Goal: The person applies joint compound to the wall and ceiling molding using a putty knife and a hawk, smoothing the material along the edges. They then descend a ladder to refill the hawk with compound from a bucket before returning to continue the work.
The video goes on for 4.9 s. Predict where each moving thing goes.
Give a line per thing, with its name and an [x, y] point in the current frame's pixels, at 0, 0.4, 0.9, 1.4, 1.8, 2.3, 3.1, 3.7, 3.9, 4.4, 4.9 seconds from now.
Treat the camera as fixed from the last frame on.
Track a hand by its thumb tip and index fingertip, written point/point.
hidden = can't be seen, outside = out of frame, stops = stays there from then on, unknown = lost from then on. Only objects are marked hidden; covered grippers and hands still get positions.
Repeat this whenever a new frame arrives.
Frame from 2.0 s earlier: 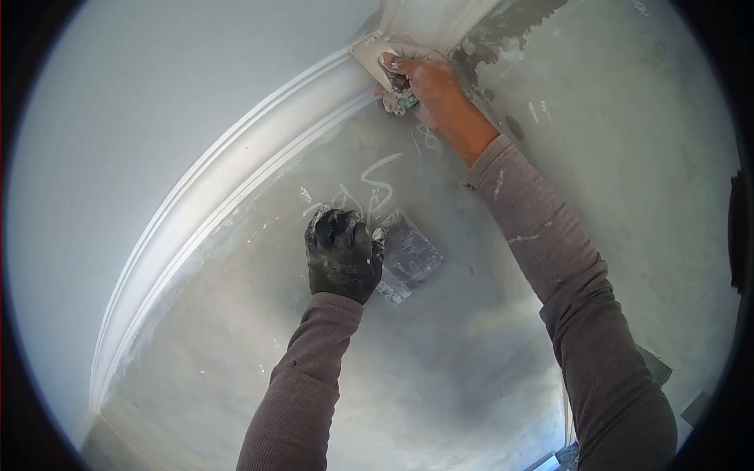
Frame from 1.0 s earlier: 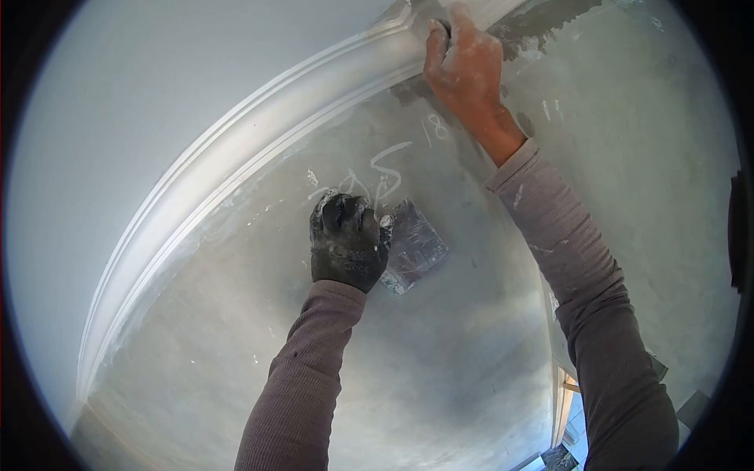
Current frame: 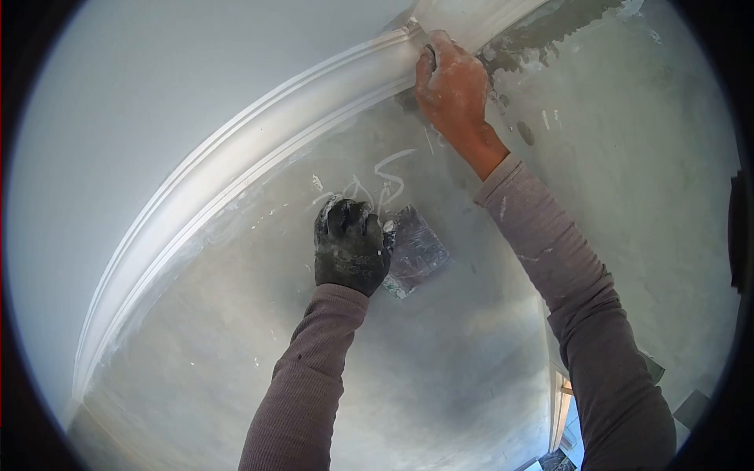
narrow metal putty scraper: [424, 45] [395, 54] [429, 40] [402, 50] [400, 53] [400, 55] [365, 77] [395, 78] [428, 77] [420, 49] [408, 63]
right hand: [423, 57]/[430, 46] [402, 63]/[399, 42] [431, 46]/[432, 33] [399, 71]/[412, 34] [400, 75]/[409, 37] [394, 78]/[409, 42] [356, 100]/[364, 61] [395, 72]/[385, 68] [429, 64]/[430, 60] [408, 71]/[433, 35] [400, 82]/[419, 49]

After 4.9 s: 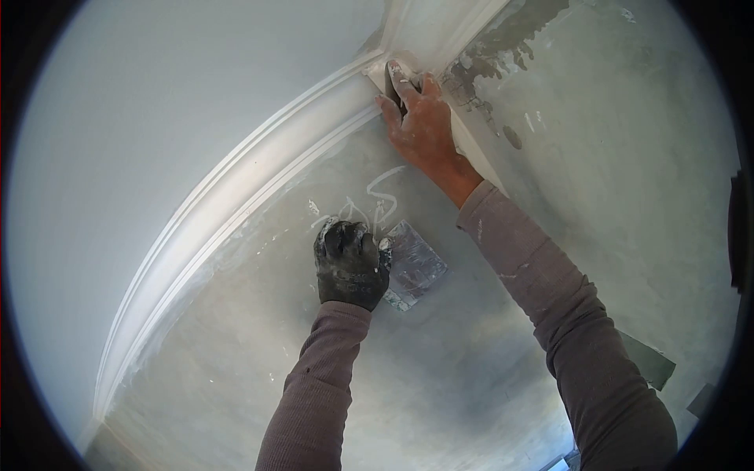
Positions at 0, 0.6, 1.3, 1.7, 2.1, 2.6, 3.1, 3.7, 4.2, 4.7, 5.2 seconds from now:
narrow metal putty scraper: [386, 82] [370, 92] [396, 73] [371, 84] [335, 112] [396, 95] [388, 90] [400, 86] [391, 90] stops
right hand: [381, 102]/[396, 67] [363, 95]/[369, 85] [386, 78]/[386, 96] [364, 87]/[362, 102] [330, 116]/[338, 117] [387, 111]/[396, 73] [381, 105]/[389, 68] [400, 99]/[409, 70] [385, 106]/[393, 69] stops

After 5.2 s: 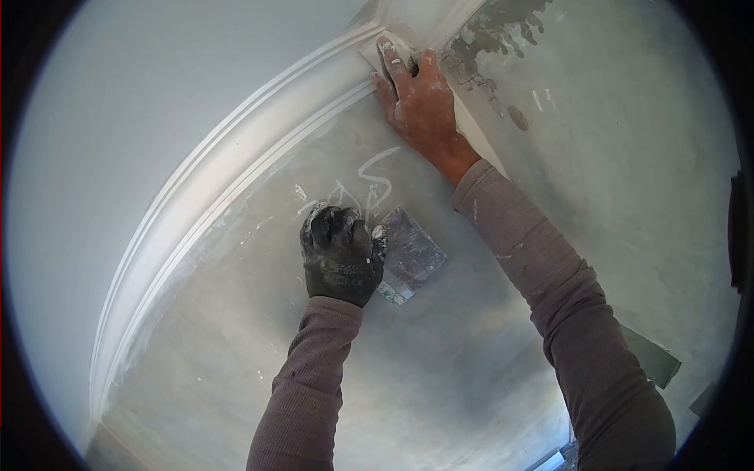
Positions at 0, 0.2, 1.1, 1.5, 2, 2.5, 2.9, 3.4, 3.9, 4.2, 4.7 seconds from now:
narrow metal putty scraper: [382, 61] [385, 61] [396, 61] [410, 71] [412, 80] [412, 75] [412, 74] [438, 75] [437, 71] [433, 74] [431, 78]
right hand: [378, 77]/[384, 44] [380, 77]/[386, 44] [399, 77]/[411, 58] [407, 85]/[417, 62] [409, 95]/[417, 69] [410, 94]/[413, 64] [412, 90]/[419, 67] [442, 83]/[447, 71] [434, 83]/[443, 69] [428, 81]/[437, 70] [431, 87]/[438, 74]

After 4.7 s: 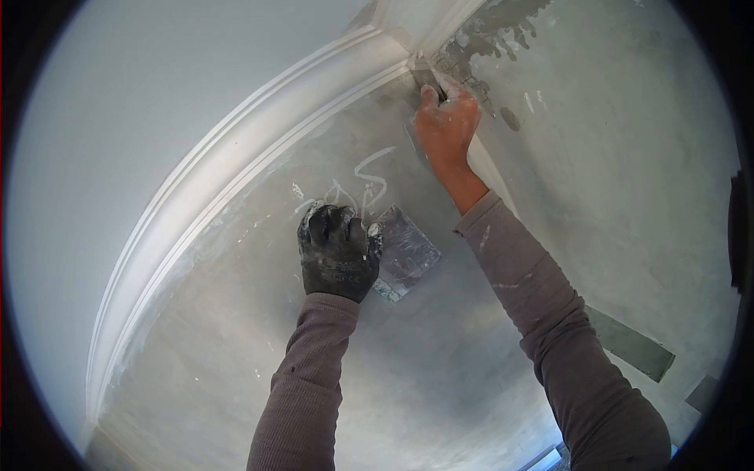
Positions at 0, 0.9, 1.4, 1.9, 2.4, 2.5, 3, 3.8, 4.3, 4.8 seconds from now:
narrow metal putty scraper: [426, 80] [411, 85] [406, 56] [394, 65] [425, 66] [424, 65] [438, 244] outside hidden outside
wide square metal scraper: [403, 253] [403, 253] [402, 254] [401, 253] [401, 252] [402, 253] [399, 255] outside outside outside
left hand: [374, 230]/[352, 218] [372, 230]/[352, 219] [372, 231]/[351, 217] [372, 231]/[353, 218] [373, 232]/[353, 219] [373, 232]/[353, 219] [372, 231]/[352, 217] outside outside outside
right hand: [426, 88]/[433, 76] [405, 96]/[411, 79] [404, 89]/[407, 78] [392, 99]/[397, 93] [425, 82]/[428, 62] [424, 81]/[428, 62] [452, 280]/[449, 260] outside unknown

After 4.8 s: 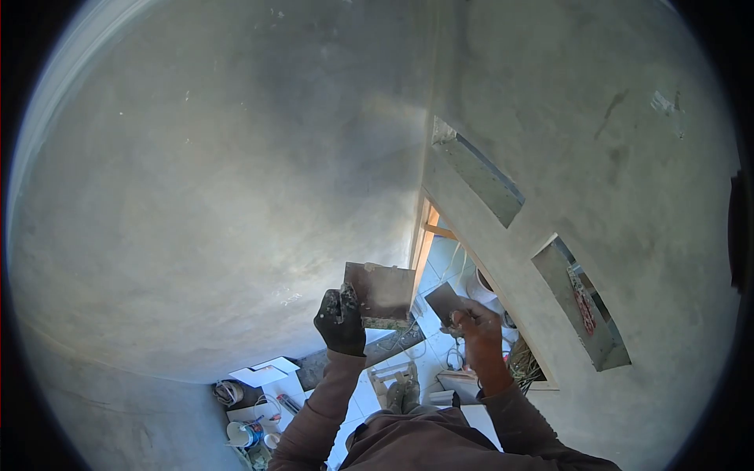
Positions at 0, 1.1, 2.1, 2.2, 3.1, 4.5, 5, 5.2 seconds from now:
narrow metal putty scraper: [447, 305] [405, 285] [409, 252] [430, 279] [479, 276] outside stops
wide square metal scraper: [379, 294] [402, 323] [345, 328] [345, 332] [390, 256] [378, 55] stops
left hand: [352, 293]/[353, 296] [373, 331]/[385, 326] [338, 337]/[334, 331] [340, 343]/[335, 335] [373, 252]/[373, 250] [374, 19]/[376, 18] [375, 24]/[375, 22] [382, 28]/[382, 26]
right hand: [452, 315]/[447, 305] [413, 303]/[416, 295] [412, 266]/[411, 268] [418, 284]/[421, 284] [480, 288]/[489, 284] outside stops

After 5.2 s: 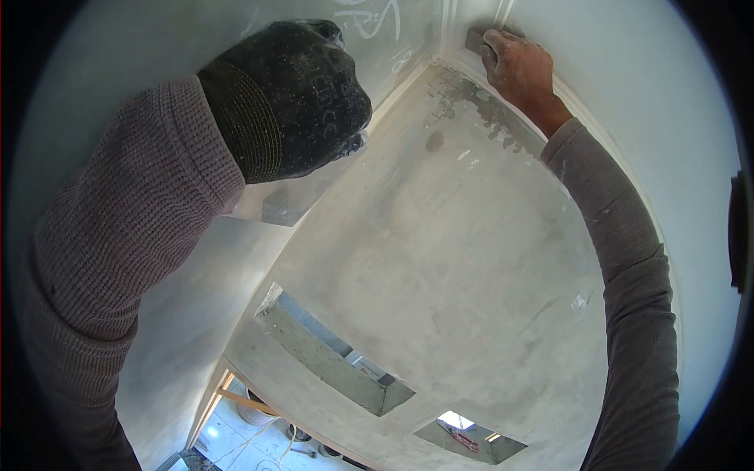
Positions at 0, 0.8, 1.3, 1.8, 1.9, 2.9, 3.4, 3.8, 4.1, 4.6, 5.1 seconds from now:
narrow metal putty scraper: [479, 44] [485, 43] [488, 44] [498, 49] [493, 47] [497, 74] [490, 56] stops
wide square metal scraper: [283, 197] [279, 200] [276, 201] [276, 204] [275, 205] [277, 212] [277, 213] [276, 212] [273, 213] stops
left hand: [324, 135]/[325, 130] [341, 131]/[328, 118] [328, 138]/[313, 124] [331, 140]/[315, 128] [335, 141]/[317, 130] [328, 142]/[313, 134] [321, 150]/[313, 134] [318, 144]/[312, 130] [329, 149]/[328, 124] [322, 154]/[319, 130] [312, 156]/[309, 134]
right hand: [488, 51]/[487, 40] [489, 49]/[491, 38] [495, 49]/[496, 40] [498, 50]/[501, 42] [495, 51]/[498, 43] [509, 94]/[497, 73] [502, 82]/[494, 50] stops

